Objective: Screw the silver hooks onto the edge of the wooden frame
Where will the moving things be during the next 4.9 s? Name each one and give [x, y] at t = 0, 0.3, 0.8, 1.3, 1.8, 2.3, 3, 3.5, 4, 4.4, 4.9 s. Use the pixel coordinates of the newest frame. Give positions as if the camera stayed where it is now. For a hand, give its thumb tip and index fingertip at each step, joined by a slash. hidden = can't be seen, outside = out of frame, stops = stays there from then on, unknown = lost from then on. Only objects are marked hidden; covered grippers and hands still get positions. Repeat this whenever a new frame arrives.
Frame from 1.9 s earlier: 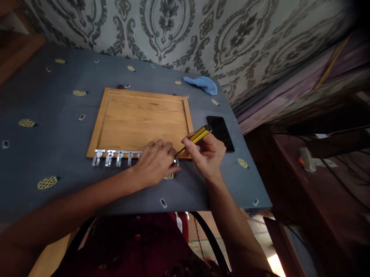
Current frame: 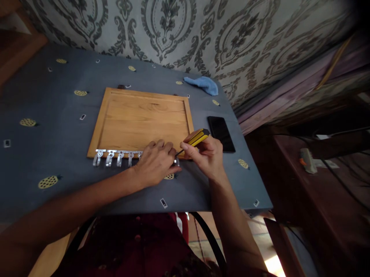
yellow and black screwdriver: [193, 142] [195, 142] [193, 141] [198, 137] [195, 140] [194, 141] [197, 142] [212, 138] [200, 141] [198, 142] [195, 143]
right hand: [179, 144]/[185, 146] [187, 145]/[184, 148] [179, 142]/[188, 150] [188, 138]/[191, 142] [184, 140]/[190, 149] [182, 143]/[185, 146] [185, 145]/[188, 145] [209, 132]/[205, 137] [191, 139]/[192, 141] [189, 143]/[188, 139] [184, 146]/[187, 148]

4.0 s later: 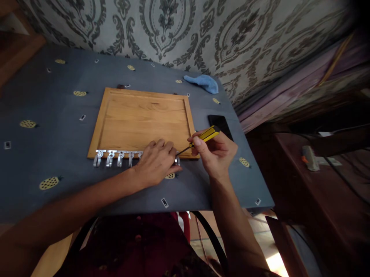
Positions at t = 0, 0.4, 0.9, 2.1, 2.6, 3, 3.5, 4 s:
right hand: [191, 138]/[192, 140] [189, 142]/[188, 138] [185, 145]/[187, 148] [185, 139]/[193, 147] [193, 139]/[196, 142] [188, 139]/[191, 144] [185, 140]/[185, 137] [183, 147]/[183, 147]

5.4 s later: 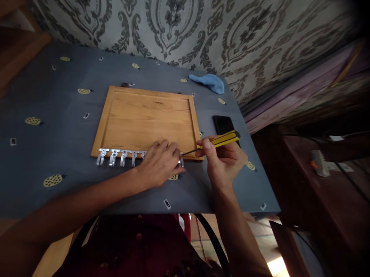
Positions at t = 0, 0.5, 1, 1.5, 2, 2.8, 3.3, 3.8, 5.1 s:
yellow and black screwdriver: [213, 143] [209, 146] [207, 148] [205, 148] [205, 147] [213, 142] [204, 137] [203, 141] [202, 145]
left hand: [183, 169]/[174, 156] [183, 169]/[174, 156] [183, 170]/[174, 156] [183, 169]/[174, 156] [183, 169]/[174, 155] [218, 143]/[224, 146] [209, 139]/[213, 142] [207, 142]/[215, 145] [260, 107]/[249, 117]
right hand: [201, 139]/[203, 141] [197, 143]/[200, 143] [193, 148]/[195, 147] [194, 150]/[193, 156] [194, 149]/[192, 148] [191, 151]/[193, 153] [175, 170]/[176, 155] [175, 169]/[176, 156] [175, 169]/[176, 151]

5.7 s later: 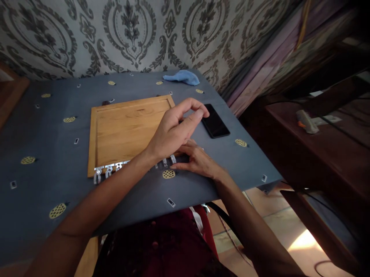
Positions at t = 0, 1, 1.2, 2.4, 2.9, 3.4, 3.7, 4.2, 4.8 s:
left hand: [209, 108]/[206, 116] [195, 106]/[195, 117] [196, 110]/[196, 120] [194, 119]/[200, 121] [234, 124]/[222, 134] [211, 111]/[201, 121] [213, 114]/[208, 129] [222, 119]/[214, 137] [205, 99]/[201, 122]

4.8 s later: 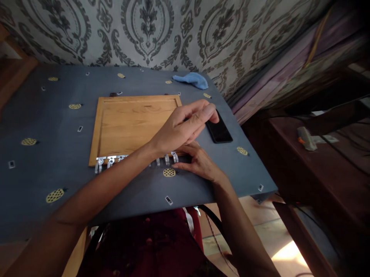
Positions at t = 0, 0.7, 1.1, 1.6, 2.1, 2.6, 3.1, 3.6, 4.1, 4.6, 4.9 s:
left hand: [223, 100]/[214, 123] [223, 112]/[212, 131] [222, 115]/[216, 133] [212, 109]/[209, 125] [215, 114]/[212, 126] [220, 114]/[209, 122] [214, 112]/[209, 121] [214, 112]/[208, 122] [216, 114]/[210, 123] [223, 117]/[218, 130] [221, 112]/[208, 124]

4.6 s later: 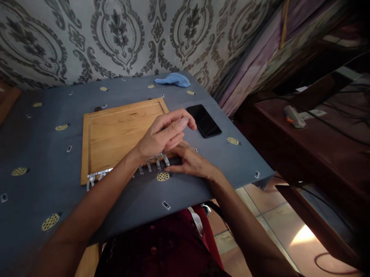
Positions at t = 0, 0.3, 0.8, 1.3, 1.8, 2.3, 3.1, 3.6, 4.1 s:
yellow and black screwdriver: hidden hidden [165, 145] [165, 145] [166, 144] [167, 143] [165, 145] [164, 146] [154, 152]
left hand: [192, 118]/[193, 129] [191, 112]/[184, 125] [175, 101]/[175, 114] [187, 106]/[183, 117] [193, 107]/[189, 120] [189, 97]/[188, 114] [191, 110]/[190, 122] [189, 103]/[186, 117] [171, 110]/[171, 122]

